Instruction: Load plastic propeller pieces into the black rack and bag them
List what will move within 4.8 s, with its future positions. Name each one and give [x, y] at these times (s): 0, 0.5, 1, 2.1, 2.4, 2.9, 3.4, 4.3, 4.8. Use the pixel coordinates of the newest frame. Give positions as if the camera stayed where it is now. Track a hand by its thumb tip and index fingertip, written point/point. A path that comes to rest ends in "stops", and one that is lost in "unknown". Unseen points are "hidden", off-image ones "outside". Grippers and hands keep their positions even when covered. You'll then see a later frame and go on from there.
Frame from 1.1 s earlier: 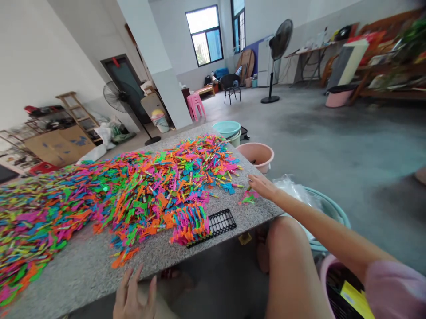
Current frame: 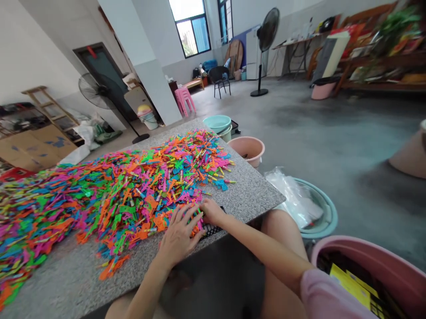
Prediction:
blue and orange propeller piece: [222, 184] [222, 182] hidden [202, 225] [202, 225] [202, 225] hidden hidden hidden
green and pink propeller piece: hidden hidden hidden [212, 199] [217, 192] [213, 209] [202, 212] hidden hidden
pink and blue propeller piece: hidden hidden hidden hidden hidden hidden hidden [218, 214] [207, 222]
right hand: [201, 217]/[200, 215] [225, 186]/[222, 185] unknown

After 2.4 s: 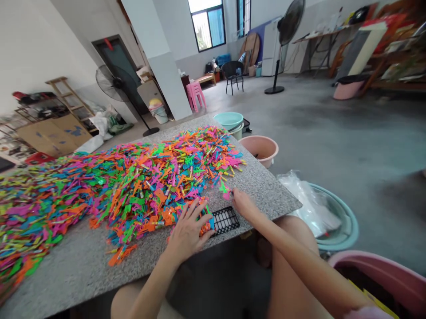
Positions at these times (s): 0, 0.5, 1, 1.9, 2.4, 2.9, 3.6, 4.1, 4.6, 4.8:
green and pink propeller piece: [226, 191] [222, 209] [210, 211] hidden hidden hidden hidden hidden hidden hidden
pink and blue propeller piece: hidden hidden hidden [226, 215] [214, 221] hidden hidden hidden hidden hidden
blue and pink propeller piece: hidden hidden hidden [249, 193] [249, 193] [248, 192] [218, 208] [211, 212] hidden hidden
left hand: [212, 231]/[213, 220] [211, 230]/[212, 220] [211, 228]/[216, 216] [213, 233]/[217, 218] [213, 235]/[217, 213] [218, 231]/[216, 219] [211, 236]/[213, 224] [212, 236]/[217, 223] [220, 246]/[221, 218] [219, 236]/[220, 224]
right hand: [237, 198]/[233, 197] [221, 213]/[218, 211] [210, 215]/[210, 215] [223, 227]/[222, 226] [217, 230]/[217, 225] [250, 206]/[254, 201] [215, 217]/[212, 214] [209, 216]/[208, 216] [222, 179]/[223, 175] [228, 190]/[226, 189]

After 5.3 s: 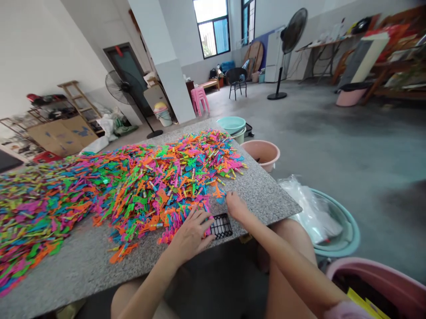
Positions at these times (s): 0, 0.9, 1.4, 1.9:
orange and blue propeller piece: hidden hidden [217, 180] [221, 199]

